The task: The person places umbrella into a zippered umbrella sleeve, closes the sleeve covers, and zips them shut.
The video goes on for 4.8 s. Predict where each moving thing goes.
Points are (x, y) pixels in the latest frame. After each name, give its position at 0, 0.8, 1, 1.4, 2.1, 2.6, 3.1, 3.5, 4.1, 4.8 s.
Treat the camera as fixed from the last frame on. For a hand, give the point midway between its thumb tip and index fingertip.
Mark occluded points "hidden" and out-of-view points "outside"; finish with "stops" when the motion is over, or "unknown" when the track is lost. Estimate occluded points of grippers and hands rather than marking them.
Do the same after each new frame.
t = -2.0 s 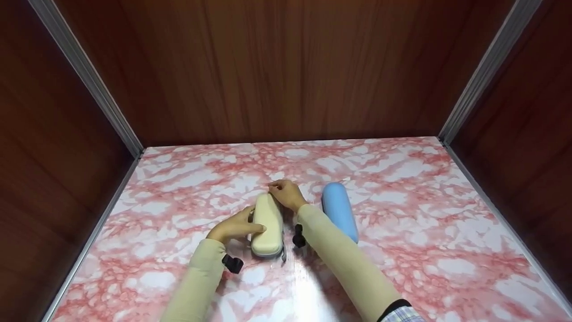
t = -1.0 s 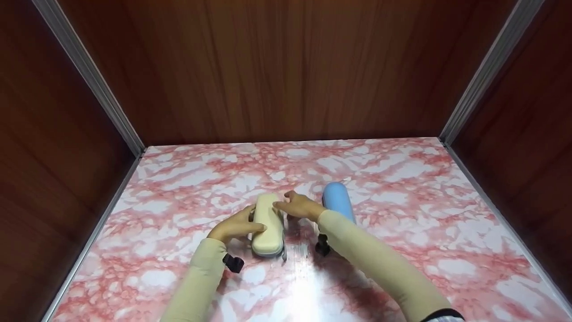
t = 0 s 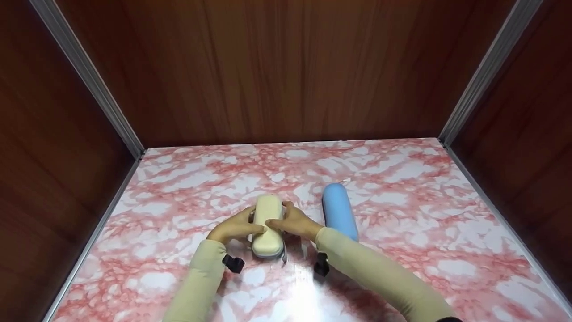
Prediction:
left hand: (269, 215) (268, 193) (274, 191) (283, 191) (283, 192) (286, 194) (283, 192) (281, 190) (276, 188) (271, 189)

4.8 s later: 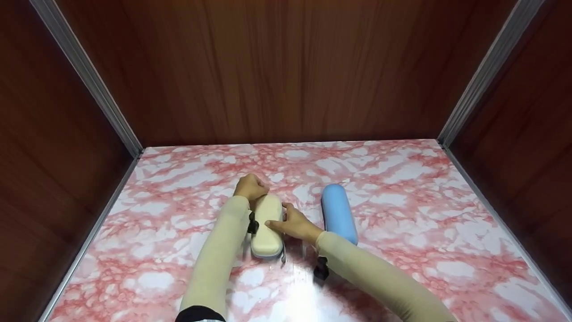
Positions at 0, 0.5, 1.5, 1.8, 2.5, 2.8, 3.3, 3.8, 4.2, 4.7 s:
left hand: (270, 189) (269, 189) (268, 192) (266, 193) (264, 192) (262, 193) (261, 196) stops

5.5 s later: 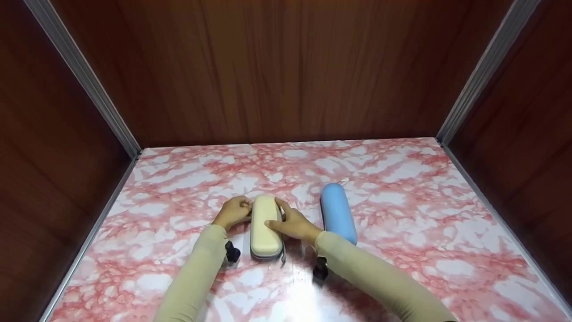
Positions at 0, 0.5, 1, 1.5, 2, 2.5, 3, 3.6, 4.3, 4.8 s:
left hand: (257, 204) (257, 203) (255, 210) (259, 209) (257, 210) (256, 213) (257, 215) (256, 220) (254, 227) (253, 232)

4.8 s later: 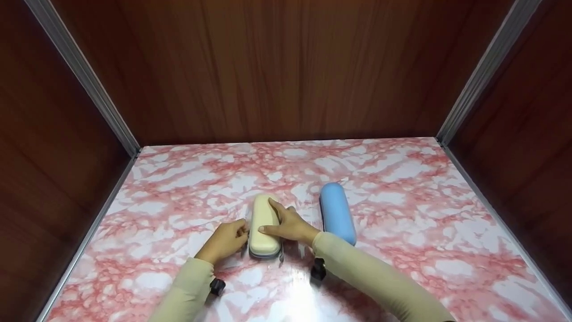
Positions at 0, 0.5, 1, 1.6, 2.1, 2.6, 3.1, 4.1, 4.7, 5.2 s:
left hand: (252, 232) (252, 234) (251, 237) (250, 241) (250, 244) (250, 252) (251, 254) (254, 254) (255, 222) (265, 215)

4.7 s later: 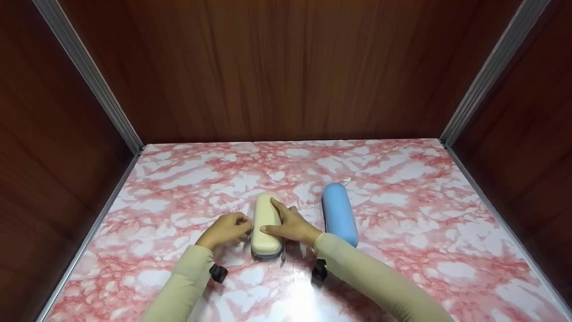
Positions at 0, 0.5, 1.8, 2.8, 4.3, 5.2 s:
left hand: (257, 221) (267, 214) stops
right hand: (271, 209) (271, 210) (272, 212) (273, 245) (259, 249) (260, 250)

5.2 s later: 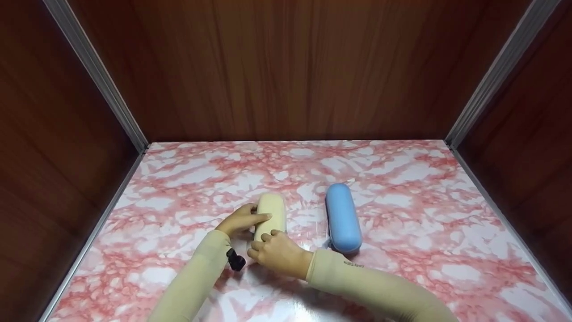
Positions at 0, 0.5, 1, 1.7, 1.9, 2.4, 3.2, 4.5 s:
right hand: (264, 249) (267, 252) (272, 253) (277, 251) (278, 252) (282, 252) (288, 251) (289, 251)

